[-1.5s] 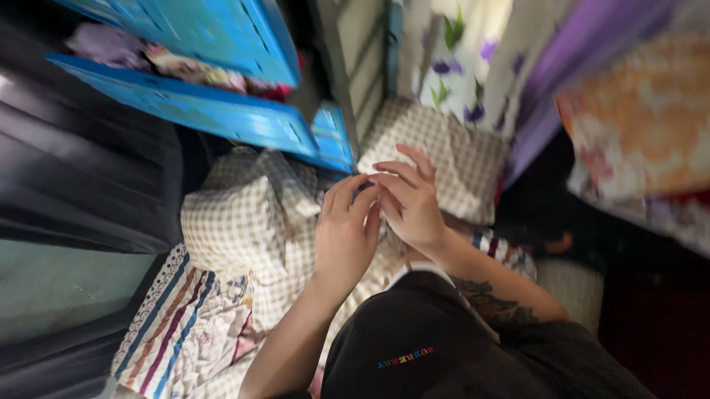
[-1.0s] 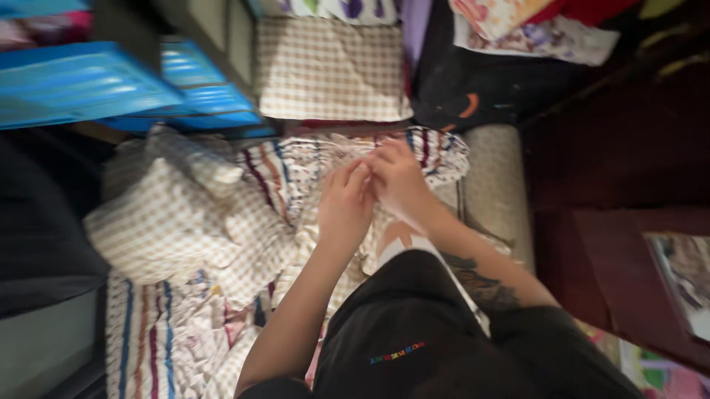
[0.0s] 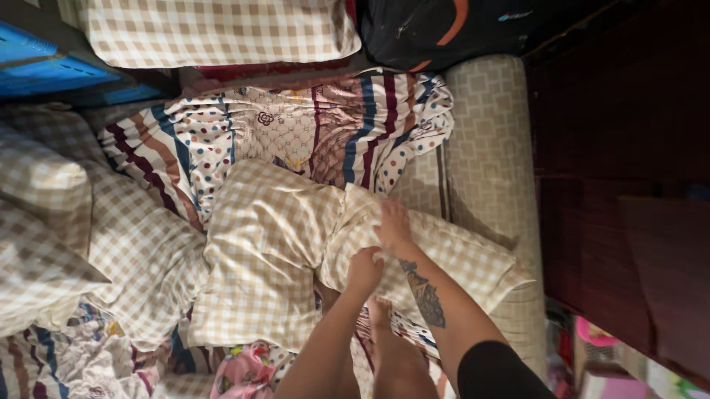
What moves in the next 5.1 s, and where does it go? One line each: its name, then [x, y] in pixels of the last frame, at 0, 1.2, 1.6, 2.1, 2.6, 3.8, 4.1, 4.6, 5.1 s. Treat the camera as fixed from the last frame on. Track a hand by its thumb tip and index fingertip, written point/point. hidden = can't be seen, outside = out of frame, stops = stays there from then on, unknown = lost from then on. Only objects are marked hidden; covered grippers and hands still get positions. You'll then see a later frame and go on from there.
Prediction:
beige checkered pillow: [427, 249] [309, 177] [309, 150] [277, 70] outside outside outside outside [227, 60]
left hand: [381, 259]/[379, 247] [311, 162]/[306, 150] [280, 113]/[286, 108] outside outside [403, 143]/[338, 41] outside outside [135, 82]/[25, 56]
right hand: [372, 225]/[381, 198] [352, 259]/[332, 247] [363, 211]/[376, 212] [373, 167]/[362, 143] outside unknown

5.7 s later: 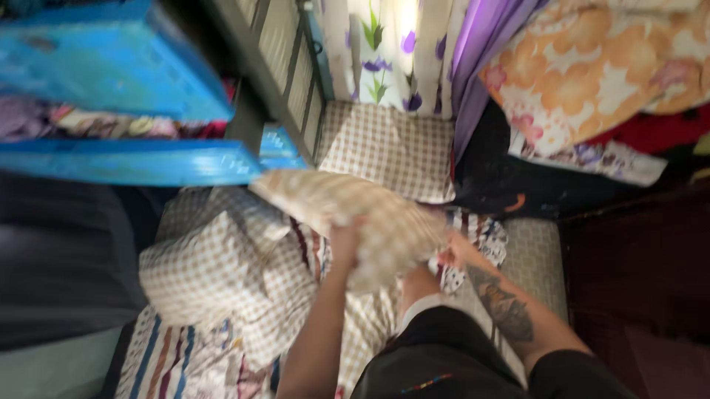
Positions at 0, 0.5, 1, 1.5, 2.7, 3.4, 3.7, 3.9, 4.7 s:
beige checkered pillow: [361, 222] [393, 189] [388, 169] [378, 177] [371, 166] [376, 181] [382, 177] stops
left hand: [370, 219]/[347, 204] [374, 170]/[358, 159] [339, 167]/[316, 159] [333, 155]/[329, 155] [310, 177]/[300, 200] [370, 157]/[352, 147] [348, 188]/[324, 184] [356, 236]/[333, 225] [328, 361]/[319, 355]
right hand: [442, 225]/[430, 222] [469, 176]/[447, 185] [447, 138]/[462, 124] [411, 140]/[415, 124] [431, 129]/[434, 131] [389, 162]/[391, 142] [417, 160]/[429, 143] [414, 192]/[423, 179] [351, 331]/[353, 326]

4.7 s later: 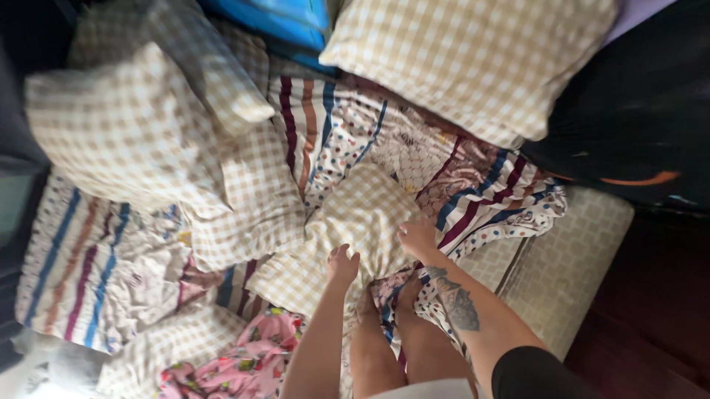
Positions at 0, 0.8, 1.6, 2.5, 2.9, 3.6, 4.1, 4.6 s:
beige checkered pillow: [342, 242] [344, 257] [487, 197] outside outside outside [631, 303] outside
left hand: [360, 252]/[348, 242] [399, 295]/[379, 272] [106, 70]/[154, 67] [551, 220]/[515, 151] [484, 219]/[466, 178] [630, 392]/outside [364, 136]/[379, 123] [661, 201]/[558, 123]
right hand: [396, 230]/[398, 223] [392, 264]/[394, 259] outside outside outside outside/[709, 251] outside outside

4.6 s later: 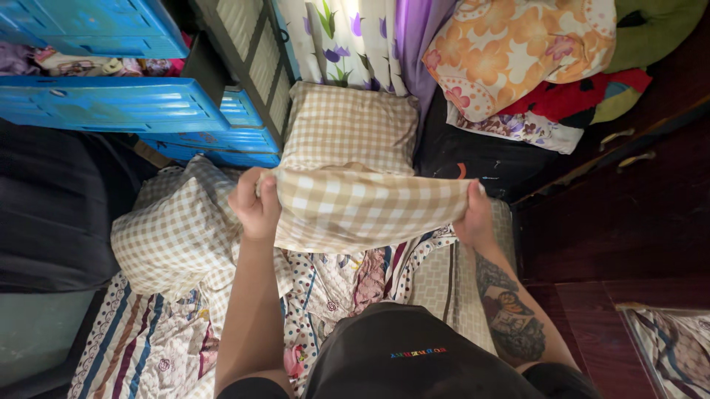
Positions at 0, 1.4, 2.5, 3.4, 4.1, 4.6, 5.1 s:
beige checkered pillow: [368, 208] [358, 172] [350, 93] [378, 113] stops
plump brown checkered pillow: [172, 238] [172, 238] [172, 238] [172, 238] [120, 236] [84, 254] [110, 213]
left hand: [266, 172]/[261, 169] [306, 178]/[288, 188] [346, 139]/[330, 126] [287, 253]/[289, 243] [222, 266]/[223, 264] [176, 300]/[188, 300] [127, 273]/[142, 254]
right hand: [476, 183]/[456, 185] [420, 172]/[425, 167] [383, 142]/[387, 121] [284, 247]/[279, 235] [211, 232]/[227, 211] [177, 271]/[180, 261] [313, 226]/[311, 215]

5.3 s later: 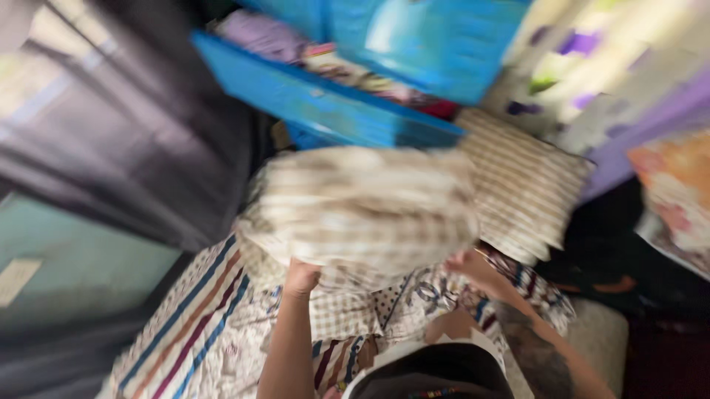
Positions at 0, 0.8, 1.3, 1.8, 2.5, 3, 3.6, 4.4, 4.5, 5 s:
plump brown checkered pillow: [366, 211] [549, 319] [596, 333] [605, 355] [563, 291] [568, 246] [604, 273] [587, 273] [567, 263] [535, 271]
left hand: [329, 252]/[325, 234] [376, 247]/[374, 244] [533, 276]/[551, 270] [558, 320]/[578, 319] [536, 318]/[508, 269] [480, 236]/[480, 219] [549, 310]/[609, 304] [483, 271]/[474, 221] [452, 264]/[446, 231] [458, 232]/[459, 216]
right hand: [451, 265]/[452, 234] [567, 318]/[575, 299] [579, 319]/[594, 296] [623, 298]/[635, 293] [579, 270]/[591, 253] [628, 319]/[694, 297] [544, 315]/[553, 297] [646, 291]/[659, 273] [659, 264]/[670, 248] [607, 291]/[609, 274]

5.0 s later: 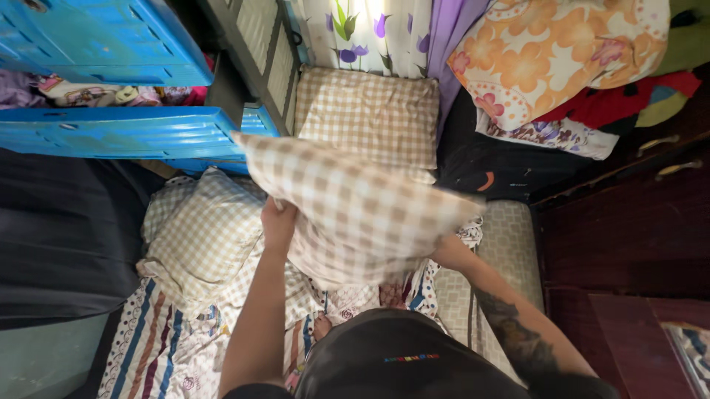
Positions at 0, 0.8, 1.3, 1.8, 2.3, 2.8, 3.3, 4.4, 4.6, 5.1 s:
plump brown checkered pillow: [355, 211] [408, 170] [450, 109] [374, 117] [355, 109] [360, 106] [355, 116] [355, 116] hidden hidden
pale checkered pillow: [205, 238] [205, 238] [205, 238] [205, 238] [205, 238] [205, 238] [205, 238] [205, 238] [205, 238] [152, 243]
left hand: [293, 204]/[292, 190] [379, 164]/[380, 152] [391, 190]/[374, 187] [306, 142]/[288, 145] [366, 113]/[344, 95] [365, 111]/[339, 101] [375, 171]/[358, 161] [265, 299]/[258, 292] [246, 293]/[241, 288] [210, 318]/[205, 316]
right hand: [437, 203]/[438, 189] [473, 212]/[525, 168] [461, 129]/[469, 106] [454, 129]/[453, 131] [387, 137]/[380, 103] [390, 127]/[386, 95] [407, 155]/[411, 142] [271, 269]/[278, 268] [266, 249]/[279, 241] [247, 231]/[255, 227]

